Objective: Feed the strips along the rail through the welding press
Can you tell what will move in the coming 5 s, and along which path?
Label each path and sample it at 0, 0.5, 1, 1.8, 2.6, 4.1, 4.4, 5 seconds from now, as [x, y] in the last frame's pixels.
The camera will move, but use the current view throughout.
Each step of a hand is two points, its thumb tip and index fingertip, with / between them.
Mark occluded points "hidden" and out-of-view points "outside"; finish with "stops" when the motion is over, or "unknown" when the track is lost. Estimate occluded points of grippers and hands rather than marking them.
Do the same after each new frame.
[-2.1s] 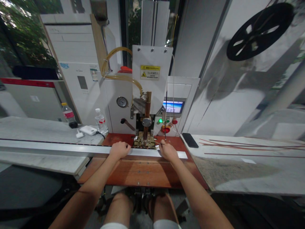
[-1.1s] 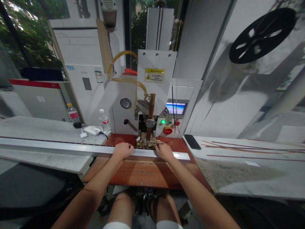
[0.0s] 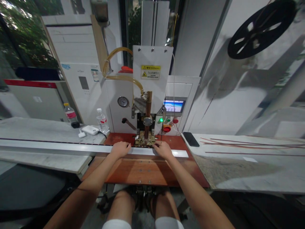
left hand: [131, 144]/[128, 148] [125, 143]/[124, 146] [125, 145]/[123, 148] [125, 145]/[122, 148] [125, 145]/[123, 148] [124, 147]/[122, 150] stops

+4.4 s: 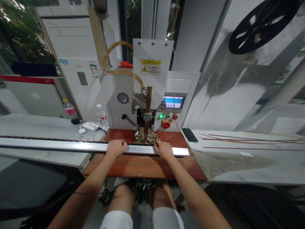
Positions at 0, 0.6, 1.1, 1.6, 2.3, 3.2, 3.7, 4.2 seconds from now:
left hand: [125, 143]/[124, 145] [126, 142]/[125, 145] [128, 142]/[126, 145] [128, 142]/[126, 145] [129, 143]/[127, 146] stops

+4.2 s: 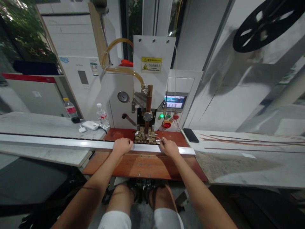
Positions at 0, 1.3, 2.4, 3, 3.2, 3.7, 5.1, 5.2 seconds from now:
right hand: [161, 142]/[162, 142] [160, 140]/[161, 141] [154, 141]/[154, 142] stops

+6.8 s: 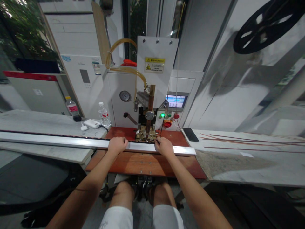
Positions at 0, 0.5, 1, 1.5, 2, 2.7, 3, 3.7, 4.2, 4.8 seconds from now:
left hand: [126, 140]/[124, 143] [126, 140]/[125, 143] [128, 140]/[126, 143] [128, 140]/[127, 143] [129, 140]/[127, 143] [130, 140]/[128, 143] [130, 140]/[128, 143] [132, 141]/[130, 143] stops
right hand: [156, 141]/[156, 142] [156, 141]/[156, 142] [158, 141]/[158, 142] [159, 141]/[159, 142] [159, 141]/[159, 141] [160, 141]/[161, 142] [161, 141]/[161, 143] stops

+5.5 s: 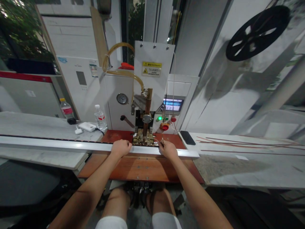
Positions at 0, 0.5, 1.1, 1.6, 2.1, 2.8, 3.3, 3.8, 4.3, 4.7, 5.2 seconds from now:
left hand: [130, 143]/[127, 146] [130, 143]/[127, 146] [129, 143]/[127, 145] [130, 143]/[127, 146] [130, 142]/[127, 146] [128, 139]/[130, 143] [124, 141]/[122, 145] stops
right hand: [160, 143]/[161, 145] [159, 143]/[160, 144] [158, 142]/[159, 143] [157, 141]/[157, 143] [152, 143]/[151, 143] stops

